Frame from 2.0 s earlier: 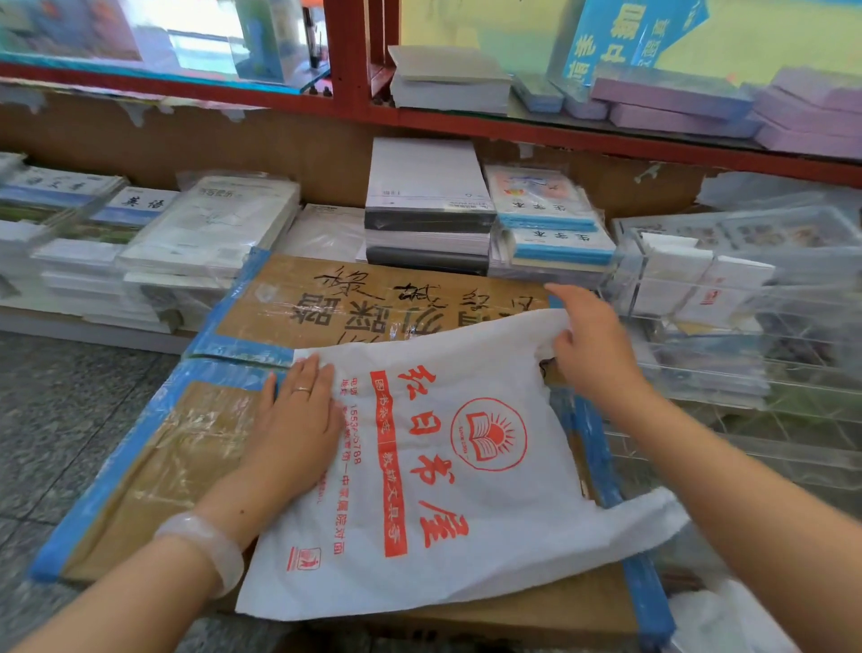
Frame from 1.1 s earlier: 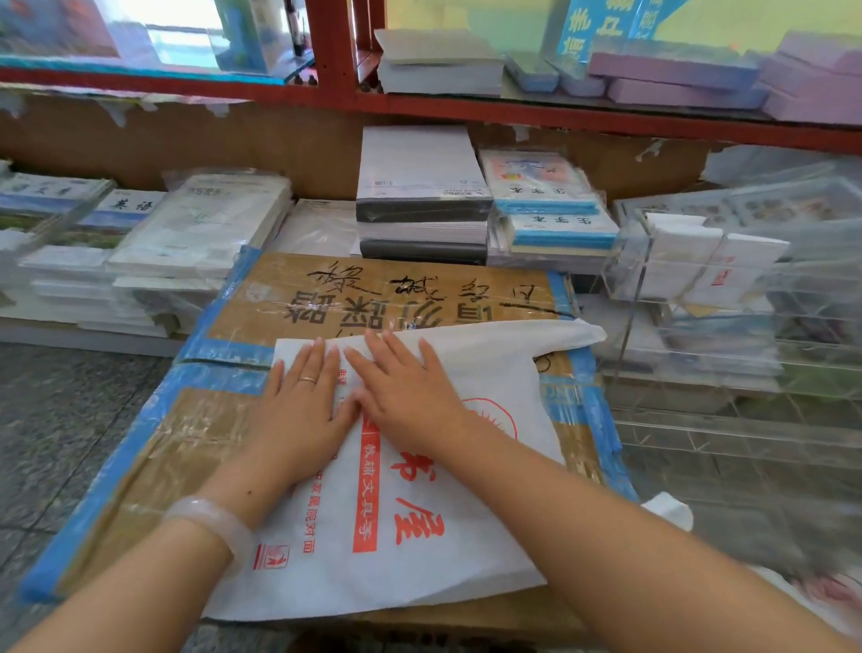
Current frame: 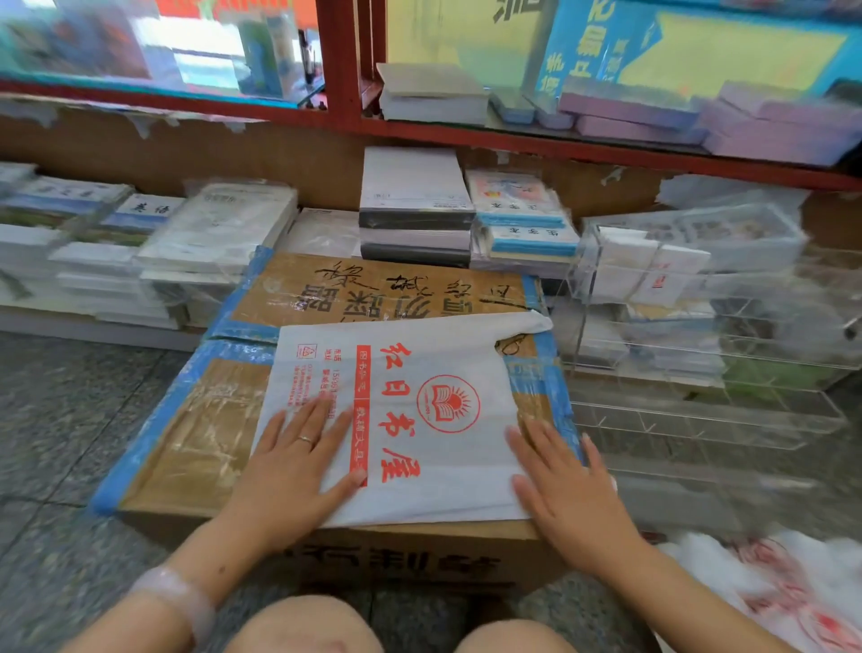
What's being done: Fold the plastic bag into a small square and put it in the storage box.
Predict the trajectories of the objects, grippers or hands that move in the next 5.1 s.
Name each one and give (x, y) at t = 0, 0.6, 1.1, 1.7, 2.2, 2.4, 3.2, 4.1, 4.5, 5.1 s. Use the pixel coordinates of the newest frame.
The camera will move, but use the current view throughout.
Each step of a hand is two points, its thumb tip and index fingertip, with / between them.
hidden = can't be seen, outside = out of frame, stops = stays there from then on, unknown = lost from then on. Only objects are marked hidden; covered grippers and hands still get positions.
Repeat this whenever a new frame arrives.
white plastic bag with red print: (397, 417) (383, 466) (388, 409) (384, 399) (378, 405) (377, 404) (392, 412) (385, 394) (383, 375) (406, 380)
left hand: (366, 464)/(348, 392) (257, 555)/(285, 479) (260, 425)/(261, 450) (266, 389)/(251, 413) (258, 396)/(240, 424) (268, 396)/(250, 359) (315, 394)/(265, 357) (271, 449)/(275, 387) (255, 364)/(256, 378) (268, 370)/(262, 370)
right hand: (517, 460)/(509, 431) (557, 542)/(538, 522) (576, 372)/(569, 377) (498, 319)/(514, 281) (364, 405)/(348, 376) (369, 405)/(351, 375) (488, 374)/(488, 339) (488, 386)/(489, 398) (486, 367)/(492, 382) (363, 385)/(355, 346)

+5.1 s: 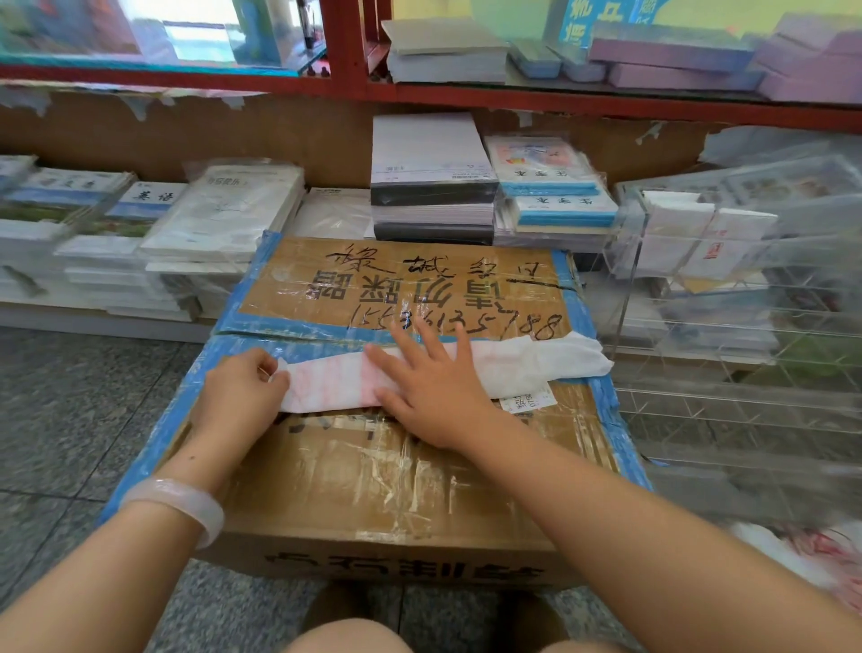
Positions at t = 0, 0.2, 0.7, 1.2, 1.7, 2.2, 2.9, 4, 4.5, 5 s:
white plastic bag with red print: (431, 373) (425, 379) (421, 380) (445, 381) (454, 517) (461, 479) (493, 455) (486, 468) (491, 438) (448, 448)
left hand: (281, 366)/(274, 367) (316, 349)/(310, 325) (317, 361)/(308, 327) (335, 374)/(338, 352) (401, 549)/(428, 487) (446, 472)/(458, 442) (422, 428)/(429, 448) (495, 556)/(435, 442) (415, 456)/(416, 463) (432, 491)/(414, 421)
right hand: (384, 381)/(374, 338) (384, 388)/(379, 349) (454, 363)/(448, 327) (472, 397)/(462, 356) (493, 573)/(435, 456) (467, 453)/(443, 449) (587, 404)/(595, 423) (534, 436)/(516, 383) (628, 379)/(629, 346) (507, 453)/(489, 404)

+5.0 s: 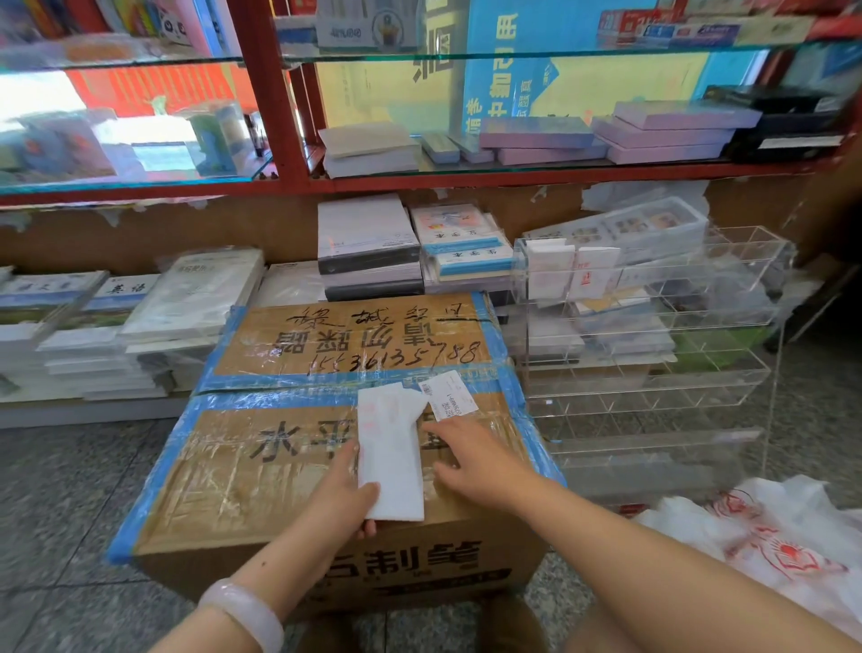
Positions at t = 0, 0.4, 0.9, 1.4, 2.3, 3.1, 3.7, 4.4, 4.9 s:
white plastic bag with red print: (391, 452) (406, 466) (411, 467) (412, 465) (408, 465) (411, 457) (408, 430) (423, 441) (410, 480)
left hand: (379, 485)/(363, 437) (398, 494)/(386, 442) (408, 500)/(411, 428) (406, 513)/(422, 442) (387, 450)/(404, 422) (406, 486)/(417, 443) (403, 447)/(403, 435) (395, 432)/(395, 433) (392, 449)/(396, 439)
right hand: (435, 448)/(420, 414) (423, 435)/(404, 416) (421, 439)/(401, 423) (425, 434)/(404, 406) (435, 482)/(404, 449) (431, 471)/(420, 469) (420, 438)/(416, 431) (454, 418)/(450, 399) (407, 475)/(391, 427)

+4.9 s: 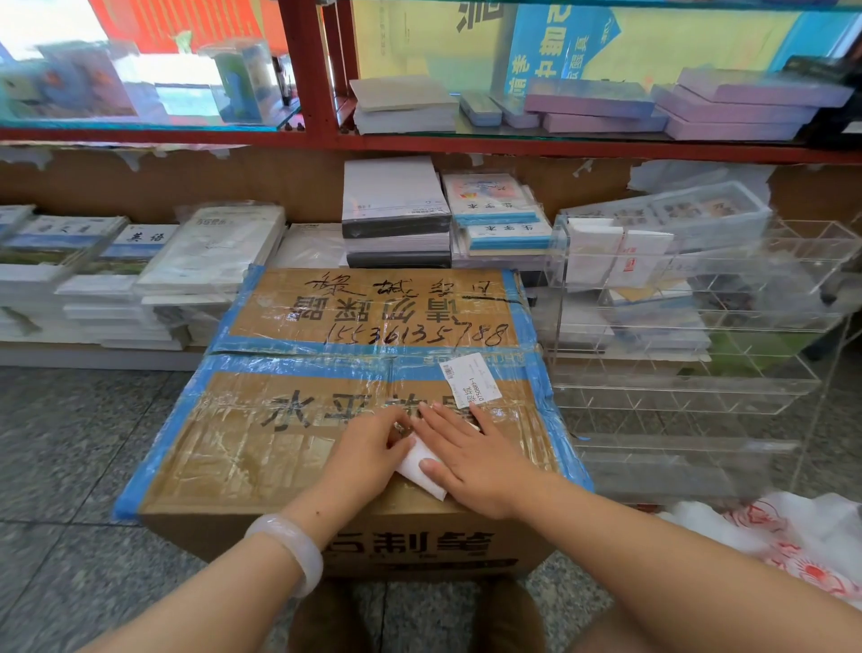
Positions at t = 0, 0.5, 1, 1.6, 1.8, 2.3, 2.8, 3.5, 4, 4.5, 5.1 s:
white plastic bag with red print: (426, 464) (425, 465) (426, 460) (403, 510) (400, 436) (526, 340) (645, 280) (639, 217) (649, 208) (636, 218) (653, 226)
left hand: (409, 430)/(414, 420) (419, 537)/(430, 459) (409, 563)/(434, 498) (390, 503)/(398, 504) (394, 443)/(404, 444) (491, 323)/(488, 316) (598, 323)/(595, 312) (574, 347)/(585, 345) (565, 342)/(582, 344) (569, 340)/(588, 341) (564, 325)/(590, 327)
right hand: (425, 462)/(409, 407) (429, 444)/(412, 411) (437, 436)/(422, 400) (401, 490)/(392, 439) (403, 505)/(386, 418) (555, 330)/(551, 346) (663, 270)/(649, 258) (656, 211)/(638, 214) (659, 214)/(662, 215) (646, 214)/(632, 203) (729, 259)/(704, 259)

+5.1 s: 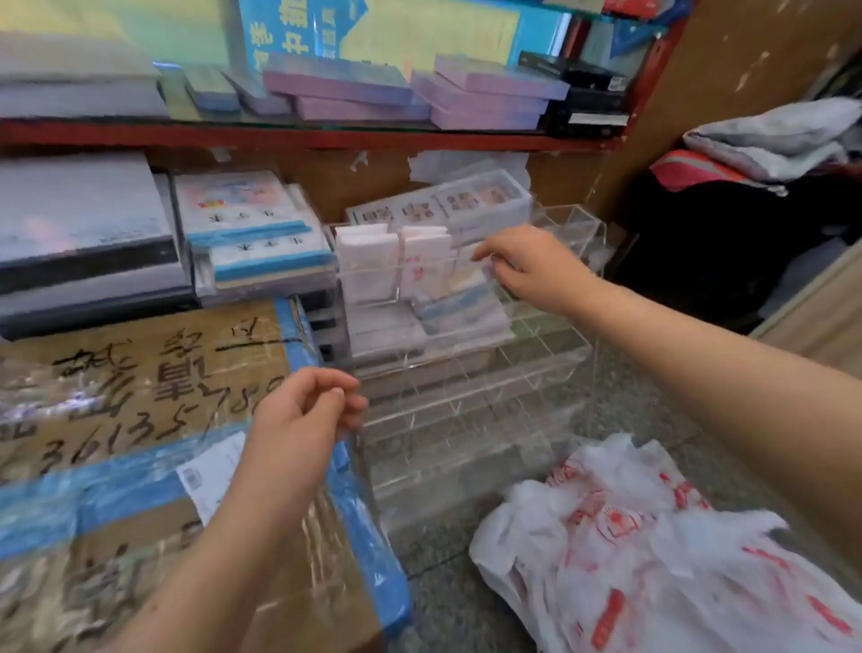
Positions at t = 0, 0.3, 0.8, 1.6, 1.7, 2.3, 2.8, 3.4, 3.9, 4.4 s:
white plastic bag with red print: (519, 545) (519, 545) (528, 542) (397, 406) (137, 470) (80, 581) (40, 566) outside outside (21, 543)
left hand: (330, 394)/(359, 393) (328, 478)/(331, 458) (317, 514)/(361, 511) (266, 582)/(242, 455) (89, 567)/(135, 506) outside outside outside outside outside
right hand: (501, 264)/(481, 265) (576, 486)/(558, 480) (500, 596)/(493, 565) (420, 207)/(327, 205) (107, 284)/outside outside (244, 538)/(237, 535) (103, 652)/(100, 533) outside/(91, 639) (352, 445)/(352, 450)

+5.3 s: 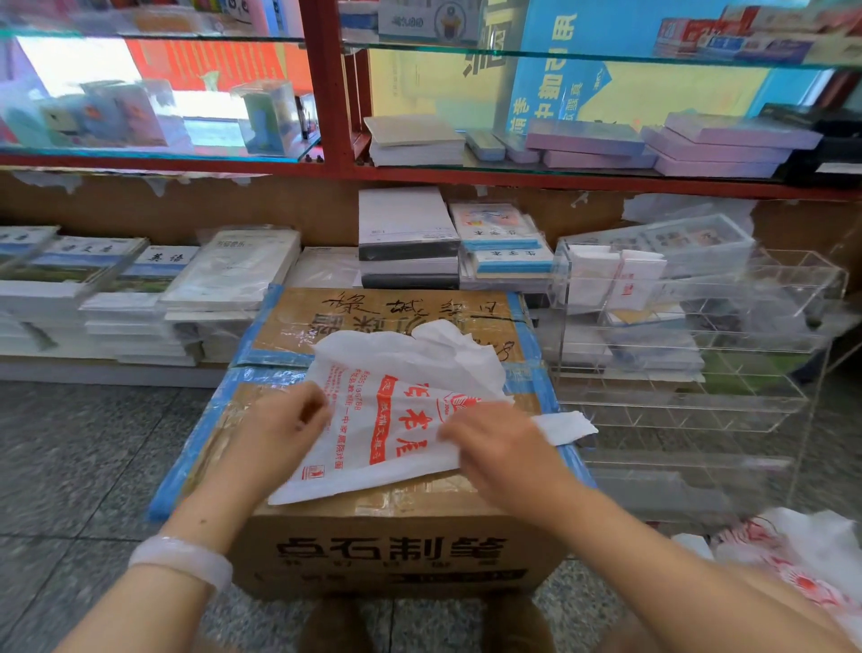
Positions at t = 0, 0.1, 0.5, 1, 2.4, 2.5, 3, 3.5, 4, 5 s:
white plastic bag with red print: (401, 415) (408, 405) (405, 403) (399, 421) (403, 436) (398, 429) (405, 421) (404, 438) (404, 418) (408, 447)
left hand: (330, 400)/(328, 411) (377, 435)/(383, 422) (377, 473)/(345, 409) (320, 386)/(316, 371) (287, 361)/(293, 370) (287, 362)/(293, 370) (285, 341)/(277, 335) (369, 392)/(331, 351) (364, 379)/(336, 331) (315, 593)/(318, 487)
right hand: (462, 437)/(438, 422) (424, 481)/(403, 450) (487, 461)/(480, 422) (524, 367)/(520, 339) (536, 319)/(547, 292) (452, 351)/(440, 323) (340, 499)/(315, 466) (395, 372)/(391, 345) (476, 337)/(479, 309) (551, 529)/(549, 463)

